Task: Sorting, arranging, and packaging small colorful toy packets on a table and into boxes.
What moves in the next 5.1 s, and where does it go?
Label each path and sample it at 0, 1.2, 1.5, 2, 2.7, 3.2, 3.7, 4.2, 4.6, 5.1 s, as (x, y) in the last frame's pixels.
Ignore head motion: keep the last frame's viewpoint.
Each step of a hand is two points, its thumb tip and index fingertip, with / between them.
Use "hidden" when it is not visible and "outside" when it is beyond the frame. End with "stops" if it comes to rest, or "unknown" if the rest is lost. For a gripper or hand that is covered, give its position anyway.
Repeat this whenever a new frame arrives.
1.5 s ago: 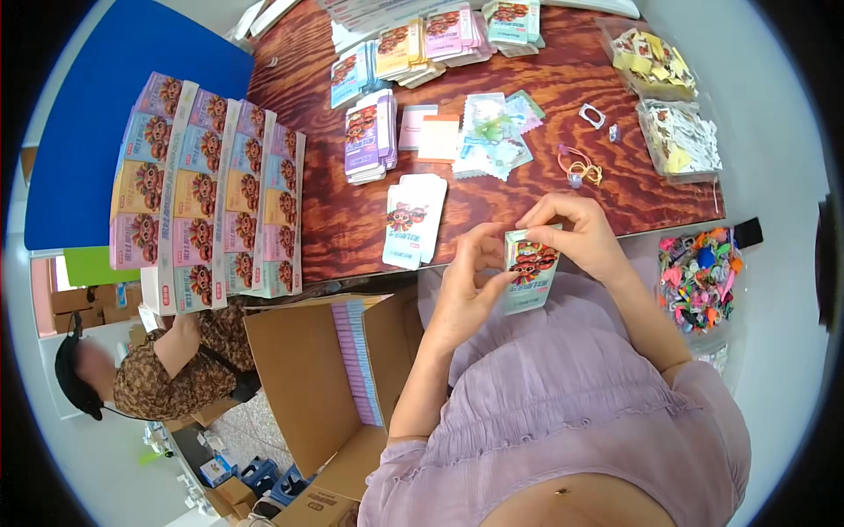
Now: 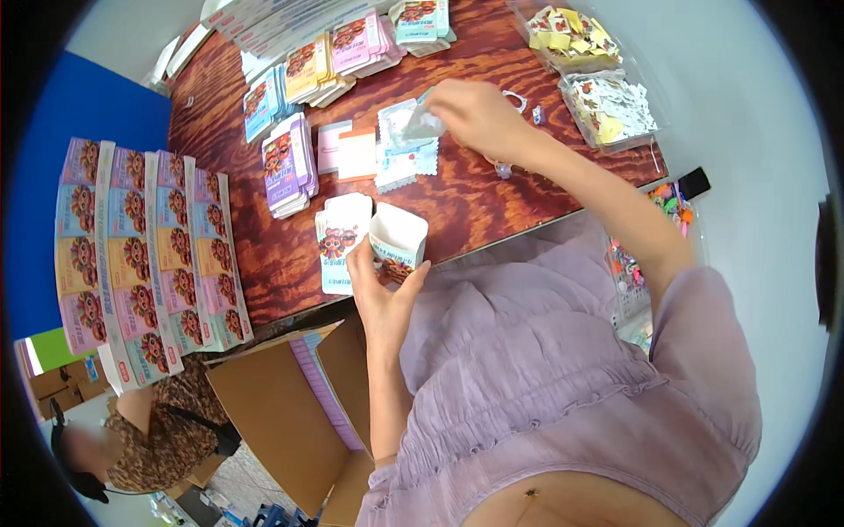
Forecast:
mint cartoon toy box: (396, 245) (430, 263) (432, 256) (417, 248) (403, 240) (419, 238) (434, 236) (441, 236) (430, 245) (423, 234)
pale green sticker packet: (426, 119) (469, 226) (465, 221) (440, 216) hidden hidden hidden hidden hidden hidden
yellow hair tie with purple charm: (502, 169) (502, 169) (502, 169) (502, 169) (508, 175) (527, 139) (504, 105) (468, 204) (446, 219) (422, 236)
left hand: (425, 267)/(375, 231) (443, 289)/(415, 237) (448, 283)/(413, 232) (442, 277)/(399, 230) (427, 262)/(383, 223) (439, 271)/(397, 223) (453, 270)/(413, 223) (453, 262)/(413, 218) (453, 265)/(410, 223) (442, 262)/(399, 223)
right hand: (436, 120)/(429, 116) (493, 214)/(482, 204) (467, 203)/(467, 195) (437, 202)/(445, 193) (518, 176)/(513, 166) (527, 122)/(526, 125) (508, 101)/(509, 100) (465, 187)/(462, 183) (434, 219)/(434, 210) (490, 176)/(492, 178)

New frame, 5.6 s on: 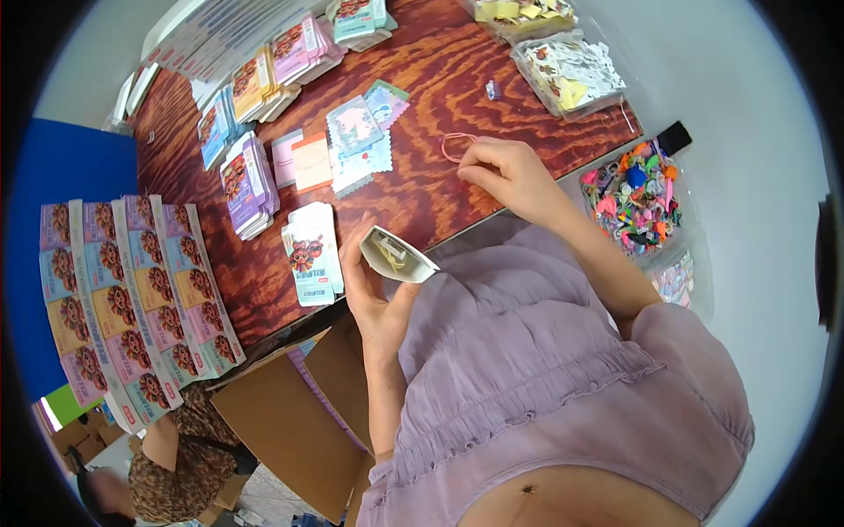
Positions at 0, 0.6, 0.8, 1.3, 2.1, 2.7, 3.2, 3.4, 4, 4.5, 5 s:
mint cartoon toy box: (396, 257) (460, 203) (469, 202) (463, 195) (457, 201) (463, 203) (480, 190) (471, 205) (463, 212) (447, 201) (450, 198)
small white sticker: hidden hidden hidden (595, 62) (588, 76) (565, 107) (543, 156) (494, 174) hidden hidden hidden
small yellow-backed sticker: hidden (571, 94) (571, 94) (571, 94) (571, 94) (562, 93) (522, 156) (484, 186) hidden hidden hidden
left hand: (424, 271)/(361, 226) (468, 239)/(433, 188) (474, 240)/(445, 186) (470, 236)/(437, 182) (465, 240)/(431, 188) (466, 244)/(435, 188) (483, 226)/(448, 180) (485, 228)/(447, 180) (476, 231)/(443, 185) (470, 222)/(424, 183) (460, 219)/(417, 183)
right hand: (464, 173)/(468, 171) (590, 99)/(591, 101) (579, 80)/(577, 81) (596, 66)/(587, 60) (586, 74)/(585, 74) (564, 96)/(562, 93) (535, 146)/(525, 143) (495, 177)/(488, 171) (480, 198)/(463, 161) (477, 202)/(471, 185) (473, 222)/(463, 200)

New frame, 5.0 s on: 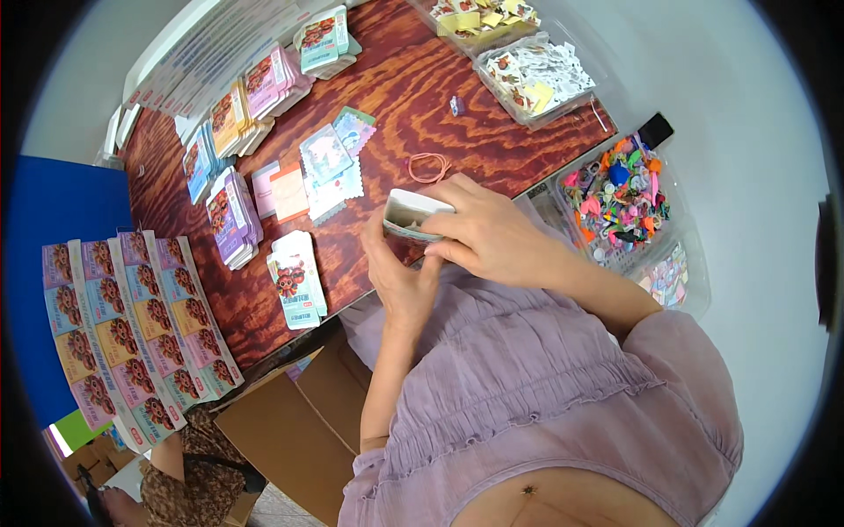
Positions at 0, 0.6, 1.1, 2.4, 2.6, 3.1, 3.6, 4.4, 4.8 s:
mint cartoon toy box: (413, 221) (447, 233) (451, 246) (255, 316) stops
mint cartoon toy box: (297, 278) (297, 278) (297, 278) (297, 278) (297, 280) (369, 309) (377, 294) (399, 267) (406, 279)
left hand: (432, 237)/(384, 208) (433, 247)/(406, 205) (436, 256)/(409, 218) (284, 308)/(231, 313) (272, 306)/(224, 311) (391, 317)/(380, 286) (392, 299)/(385, 262) (379, 281)/(354, 252) (390, 289)/(365, 262)
right hand: (438, 243)/(426, 222) (457, 201)/(442, 181) (449, 222)/(446, 212) (312, 281)/(291, 249) (310, 276)/(291, 262) (349, 314)/(351, 304) (383, 268)/(363, 250) (398, 235)/(401, 229) (404, 246)/(399, 240)

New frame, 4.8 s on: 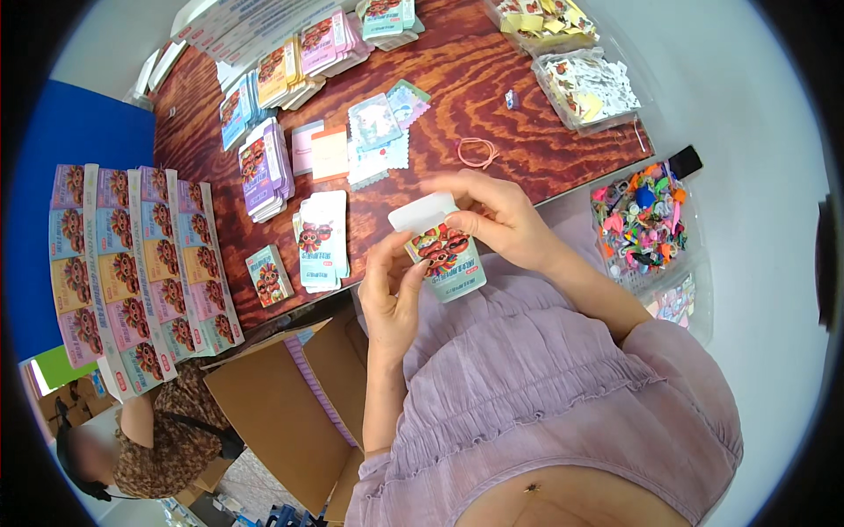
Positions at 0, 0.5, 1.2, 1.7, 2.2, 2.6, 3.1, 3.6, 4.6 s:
mint cartoon toy box: (444, 254) (453, 262) (450, 274) (374, 248) (358, 257) (374, 235) (412, 224) (416, 216) (422, 215)
pink hair tie: (476, 152) (476, 152) (476, 152) (476, 152) (476, 152) (476, 152) (476, 152) (474, 152) (504, 109)
olive and blue sticker packet: (374, 121) (374, 121) (374, 121) (374, 121) (373, 130) (382, 99) (421, 194) (425, 205) (430, 203)
left hand: (421, 264)/(402, 232) (433, 267)/(401, 222) (431, 271)/(424, 231) (416, 258)/(336, 218) (393, 270)/(335, 234) (404, 250)/(349, 224) (422, 244)/(381, 202) (429, 243)/(384, 205) (439, 240)/(395, 200)
right hand: (449, 220)/(445, 214) (450, 224)/(452, 223) (462, 247)/(445, 237) (404, 218)/(395, 214) (398, 143)/(385, 121) (407, 93)/(412, 97) (425, 209)/(423, 194) (480, 141)/(480, 131) (511, 105)/(514, 102)

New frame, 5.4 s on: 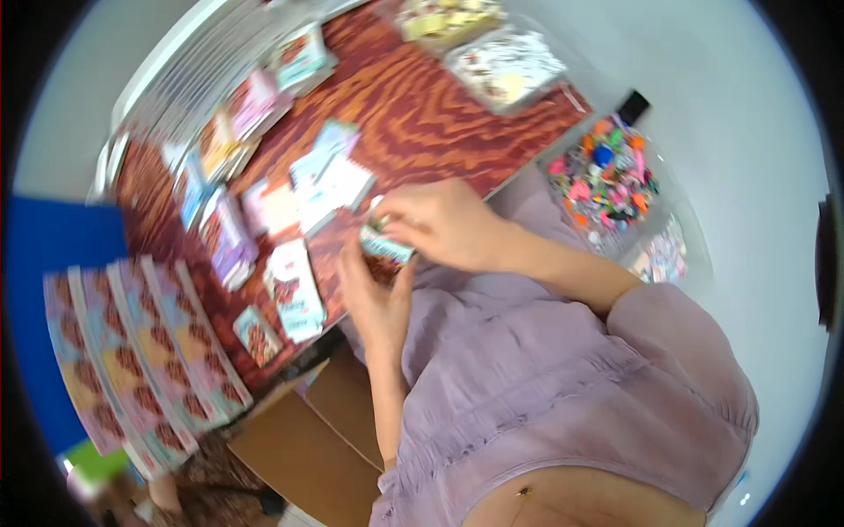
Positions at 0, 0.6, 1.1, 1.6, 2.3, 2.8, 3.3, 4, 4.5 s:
mint cartoon toy box: (385, 248) (427, 211) (422, 211) (425, 224) (438, 308) (414, 357) (445, 316) (428, 268) (439, 255)
pink hair tie: hidden hidden (419, 226) (424, 241) hidden hidden hidden (428, 280) (435, 267)
small pink toy bottle: hidden hidden hidden (627, 191) (392, 367) outside outside hidden hidden
left hand: (411, 260)/(361, 230) (454, 244)/(414, 198) (450, 240)/(409, 192) (448, 256)/(403, 208) (470, 325)/(419, 302) (447, 361)/(414, 353) (474, 331)/(421, 316) (456, 295)/(417, 250) (458, 282)/(424, 234)
right hand: (396, 227)/(388, 214) (466, 240)/(463, 195) (588, 192)/(589, 184) (622, 184)/(628, 182) (408, 442)/(387, 453) outside (423, 439)/(402, 441) (607, 231)/(607, 228) (585, 208)/(602, 188)

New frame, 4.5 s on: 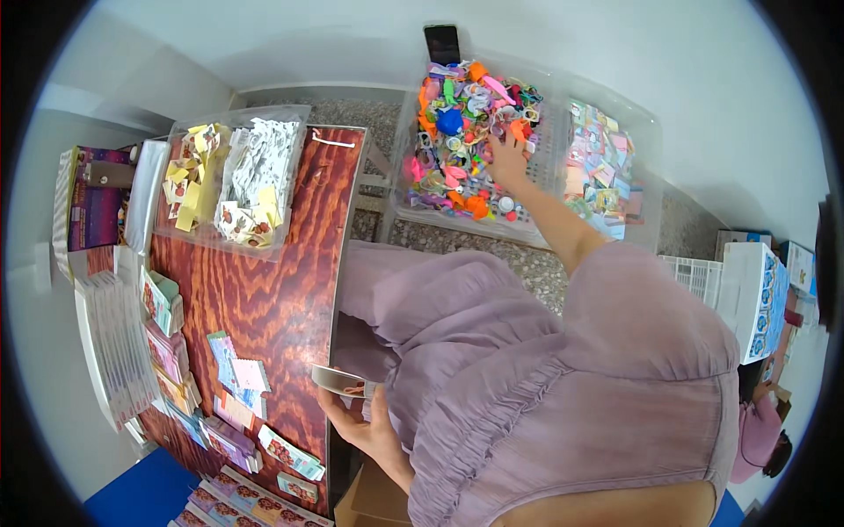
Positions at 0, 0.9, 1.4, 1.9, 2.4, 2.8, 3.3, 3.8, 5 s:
mint cartoon toy box: (344, 383) (347, 374) (351, 397) (347, 415) (350, 405) (348, 411) (350, 414) (322, 416) (316, 402)
pink hair tie: (352, 389) (357, 381) (364, 404) (358, 420) (358, 418) (358, 417) (352, 419) (327, 420) (321, 406)
bunch of colorful toy trinkets: (514, 130) (538, 112) (348, 160) (173, 323) (182, 355) stops
dark blue pen-shaped toy: hidden hidden hidden (215, 330) (215, 330) (208, 345) (194, 287) (264, 277) hidden
left hand: (376, 391)/(322, 377) (385, 384)/(324, 370) (385, 406)/(330, 400) (377, 419)/(331, 419) (380, 410)/(331, 406) (379, 416)/(330, 413) (376, 424)/(326, 416) (351, 421)/(304, 419) (344, 409)/(300, 405)
right hand: (489, 169)/(490, 136) (548, 103)/(543, 92) (372, 93)/(332, 82) (195, 270)/(186, 270) (208, 323)/(201, 324) (209, 338)/(203, 339) (192, 300)/(199, 291) (258, 285)/(256, 278) (253, 273)/(244, 257)

